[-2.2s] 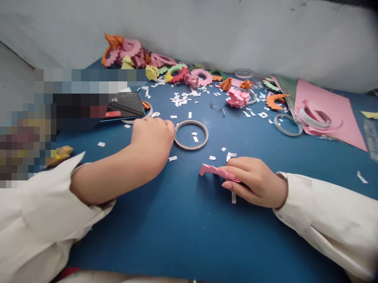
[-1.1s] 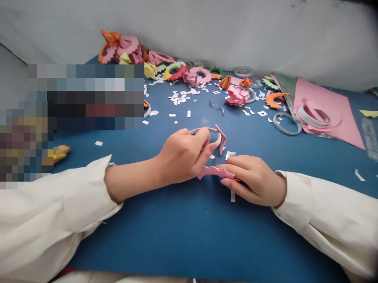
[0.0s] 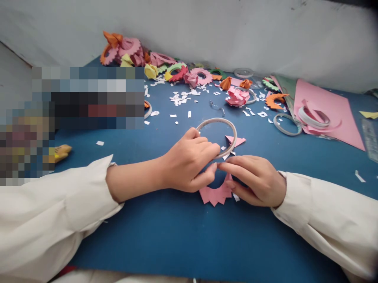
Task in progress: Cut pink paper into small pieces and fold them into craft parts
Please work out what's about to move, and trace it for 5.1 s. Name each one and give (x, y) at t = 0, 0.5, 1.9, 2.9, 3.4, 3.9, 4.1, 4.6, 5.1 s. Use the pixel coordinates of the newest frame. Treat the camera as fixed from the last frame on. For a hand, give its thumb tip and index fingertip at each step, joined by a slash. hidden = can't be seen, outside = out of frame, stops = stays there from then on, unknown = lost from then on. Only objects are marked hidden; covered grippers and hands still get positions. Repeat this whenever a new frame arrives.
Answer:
thin roll of double-sided tape: (216, 138) (218, 137) (215, 149) (206, 143) (202, 139) stops
small piece of tape: hidden hidden hidden hidden (225, 181) (224, 162) (223, 155) (221, 149) (220, 146)
left hand: (213, 163)/(209, 167) (210, 170)/(212, 168) (221, 171)/(215, 173) (216, 150)/(204, 160) (217, 149)/(205, 155) (219, 165)/(221, 168) (219, 161)/(225, 164) (216, 148)/(217, 158) (216, 146)/(213, 156)
right hand: (229, 183)/(219, 170) (231, 176)/(216, 164) (236, 173)/(228, 175) (235, 188)/(228, 190) (236, 188)/(227, 185) (230, 180)/(223, 167) (230, 179)/(220, 160) (230, 175)/(220, 151) (230, 174)/(225, 153)

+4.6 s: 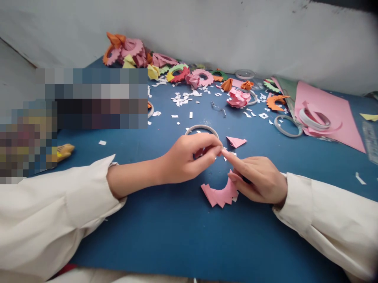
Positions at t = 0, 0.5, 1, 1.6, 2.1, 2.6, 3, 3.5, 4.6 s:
small piece of tape: (223, 150) (221, 147) (219, 144) (218, 143) hidden hidden hidden hidden hidden
left hand: (217, 149)/(218, 159) (217, 147)/(214, 157) (218, 147)/(215, 158) (219, 146)/(217, 156) (218, 144)/(220, 160) (220, 144)/(215, 159) (222, 147)/(214, 161) (220, 141)/(211, 158) (218, 143)/(212, 157)
right hand: (231, 176)/(222, 152) (231, 175)/(226, 154) (227, 171)/(219, 149) (226, 170)/(217, 145) (226, 170)/(216, 149) (227, 169)/(216, 148) stops

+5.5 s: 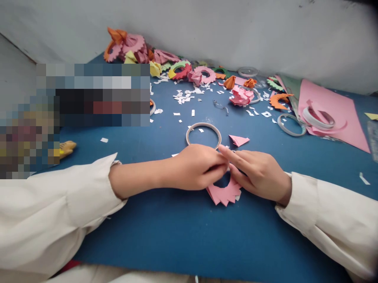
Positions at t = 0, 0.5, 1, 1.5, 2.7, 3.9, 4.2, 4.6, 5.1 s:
left hand: (224, 167)/(221, 176) (223, 146)/(219, 159) (228, 147)/(223, 164) (227, 155)/(224, 160) (223, 146)/(219, 151) (224, 150)/(219, 159) (225, 149)/(224, 154) stops
right hand: (231, 168)/(219, 148) (234, 168)/(226, 150) (236, 168)/(225, 156) (239, 168)/(227, 153) (238, 169)/(233, 143) (236, 170)/(228, 146) (235, 171)/(226, 147) stops

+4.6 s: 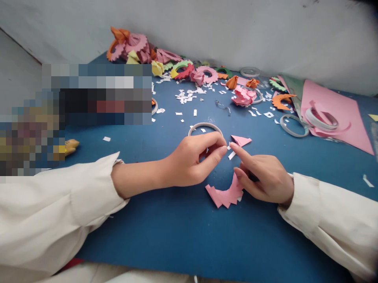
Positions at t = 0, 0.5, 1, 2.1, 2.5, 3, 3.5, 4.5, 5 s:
small piece of tape: (229, 146) (228, 145) hidden (229, 147) (228, 147) (227, 148) (229, 148) (235, 164) (238, 159)
left hand: (227, 150)/(225, 158) (225, 149)/(227, 157) (222, 146)/(220, 155) (230, 144)/(223, 155) (230, 146)/(225, 154) (225, 149)/(223, 154) (223, 148)/(221, 153) (227, 164)/(229, 169) (232, 165)/(221, 167)
right hand: (238, 172)/(231, 147) (237, 173)/(229, 148) (237, 174)/(240, 142) (240, 171)/(231, 149) (239, 171)/(229, 150) (239, 170)/(230, 150) (239, 170)/(233, 146) (242, 168)/(240, 169) (246, 163)/(245, 165)

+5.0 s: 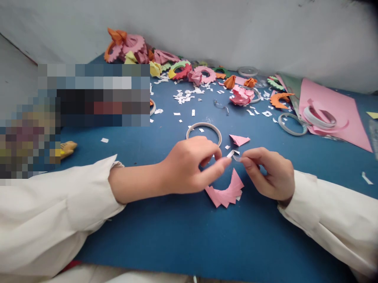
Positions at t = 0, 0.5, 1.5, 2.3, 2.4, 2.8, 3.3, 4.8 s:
pink serrated paper arc: (225, 196) (232, 180) (227, 174) (228, 174) (229, 174) (229, 173) (229, 173) (226, 168)
left hand: (230, 164)/(219, 167) (220, 180)/(227, 181) (223, 175)/(224, 176) (224, 179)/(226, 175) (224, 179)/(226, 175) (225, 178)/(227, 175) (225, 178)/(227, 175) (224, 172)/(231, 166)
right hand: (244, 162)/(243, 164) (245, 177)/(247, 183) (237, 165)/(238, 170) (235, 164)/(240, 170) (236, 164)/(239, 169) (236, 163)/(246, 171) (248, 170)/(240, 179) (234, 149)/(231, 134)

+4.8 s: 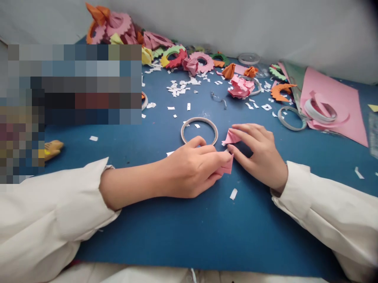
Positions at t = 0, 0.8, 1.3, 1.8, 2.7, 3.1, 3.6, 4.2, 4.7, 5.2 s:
pink serrated paper arc: (223, 167) (220, 162) (220, 162) (220, 162) (216, 162) (217, 163) (215, 167) (214, 168) (211, 170) (212, 172)
folded pink paper triangle: (232, 138) (235, 136) (232, 137) (233, 138) (252, 149) (247, 143) (239, 150) (239, 147) (234, 152) (234, 153)
left hand: (220, 171)/(227, 164) (212, 177)/(225, 165) unknown
right hand: (232, 146)/(229, 130) (232, 142)/(235, 136) (238, 138)/(233, 139) (244, 143)/(236, 136) (244, 154)/(249, 154) (239, 150)/(241, 153) (234, 158)/(234, 159) (241, 149)/(238, 155) (226, 168)/(234, 169) (227, 169)/(236, 171)

